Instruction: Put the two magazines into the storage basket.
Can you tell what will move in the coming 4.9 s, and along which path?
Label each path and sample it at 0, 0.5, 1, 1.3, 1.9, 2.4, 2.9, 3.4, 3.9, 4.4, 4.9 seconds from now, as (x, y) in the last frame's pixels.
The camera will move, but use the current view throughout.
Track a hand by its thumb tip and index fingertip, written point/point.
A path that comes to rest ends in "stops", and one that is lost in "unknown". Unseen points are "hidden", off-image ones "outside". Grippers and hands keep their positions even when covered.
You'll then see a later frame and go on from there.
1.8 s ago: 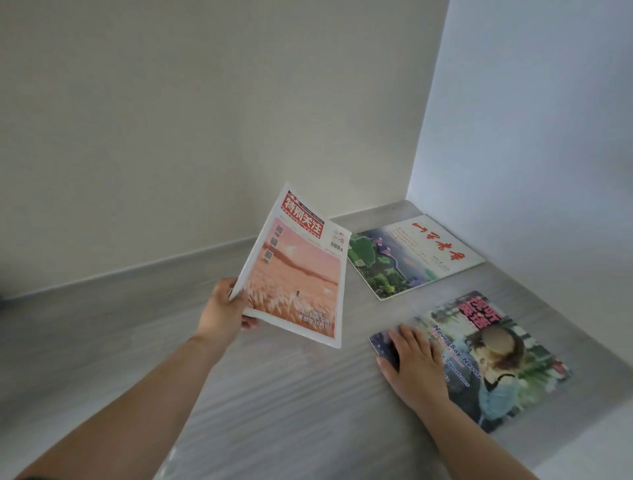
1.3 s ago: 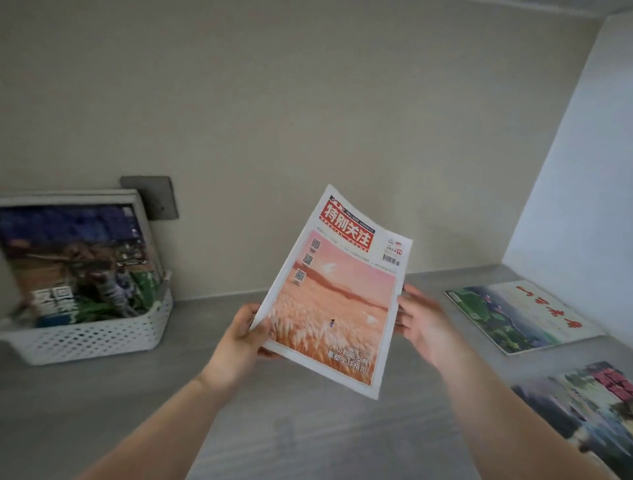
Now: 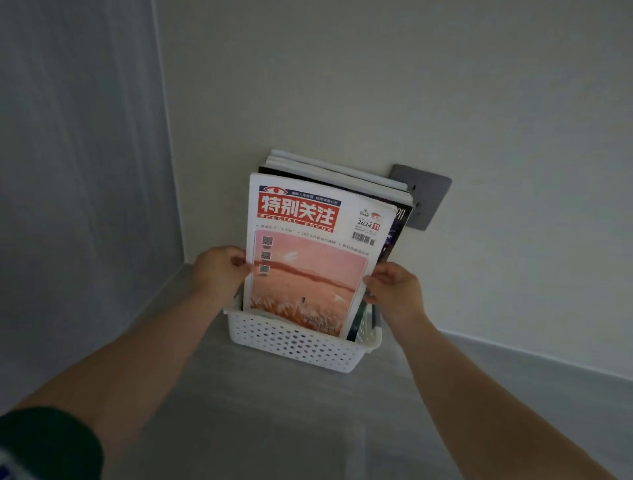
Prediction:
pink landscape cover magazine: (311, 259) (308, 262) (295, 260) stops
magazine with woman on cover: outside outside outside outside outside outside outside outside outside (464, 358) (343, 231)
left hand: (252, 263)/(250, 260) (250, 263)/(250, 261) (299, 333)/(306, 328) (446, 447)/outside outside outside outside outside outside (383, 388)/(393, 374) (263, 251)/(267, 252)
right hand: (363, 277)/(362, 273) (358, 281)/(358, 268) (416, 336)/(406, 325) (570, 470)/(554, 457) outside outside outside outside outside (548, 390)/(540, 384) (397, 256)/(406, 261)

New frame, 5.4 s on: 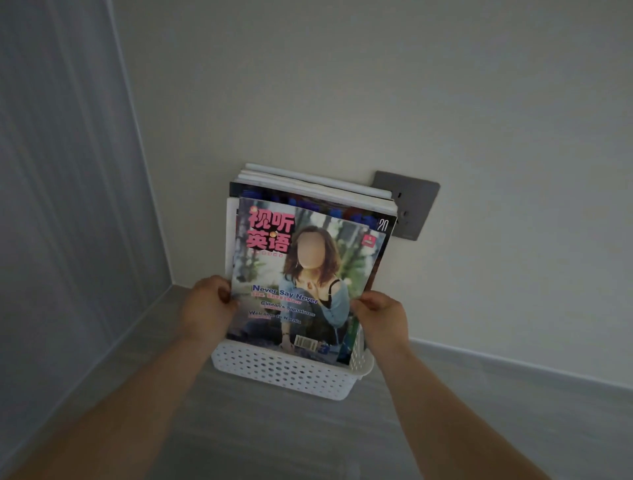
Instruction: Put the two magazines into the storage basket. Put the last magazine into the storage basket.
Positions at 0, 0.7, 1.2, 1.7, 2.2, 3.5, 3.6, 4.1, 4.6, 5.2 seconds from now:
magazine with woman on cover: (302, 282) (287, 280) (251, 253) stops
white and green magazine with red calligraphy: outside outside outside outside outside outside outside outside (380, 259) (300, 262)
left hand: (231, 298)/(232, 293) (255, 301)/(226, 256) outside outside outside outside outside (544, 471)/outside (271, 310)/(276, 291) (222, 297)/(223, 292)
right hand: (350, 302)/(344, 304) (386, 331)/(398, 296) outside outside outside outside outside outside (469, 291)/(470, 264) (354, 277)/(353, 263)

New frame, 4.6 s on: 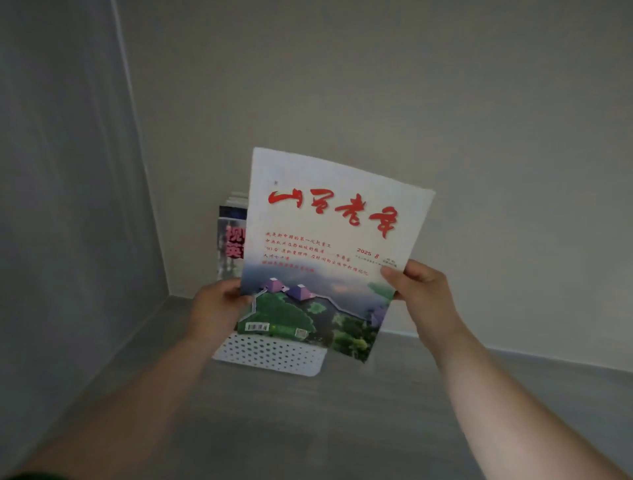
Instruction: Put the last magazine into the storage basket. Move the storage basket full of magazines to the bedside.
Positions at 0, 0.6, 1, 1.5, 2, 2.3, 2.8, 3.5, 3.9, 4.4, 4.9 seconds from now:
white and green magazine with red calligraphy: (328, 255) (268, 262) (278, 272) (279, 276) (278, 274) (277, 280) (201, 333) outside outside outside outside
white storage basket with magazines: (269, 354) (269, 354) (269, 354) (269, 354) (265, 352) (261, 362) (212, 443) outside outside outside outside
left hand: (249, 296)/(253, 283) (212, 296)/(213, 293) (225, 306)/(211, 290) (226, 310)/(221, 300) (225, 310)/(225, 303) (219, 314)/(216, 315) (130, 396)/(119, 416) outside outside outside unknown
right hand: (379, 269)/(377, 250) (313, 272)/(313, 262) (321, 281)/(320, 271) (320, 291)/(335, 296) (309, 299)/(316, 312) (312, 306)/(323, 310) (263, 345)/(272, 343) outside outside outside/(10, 464) outside

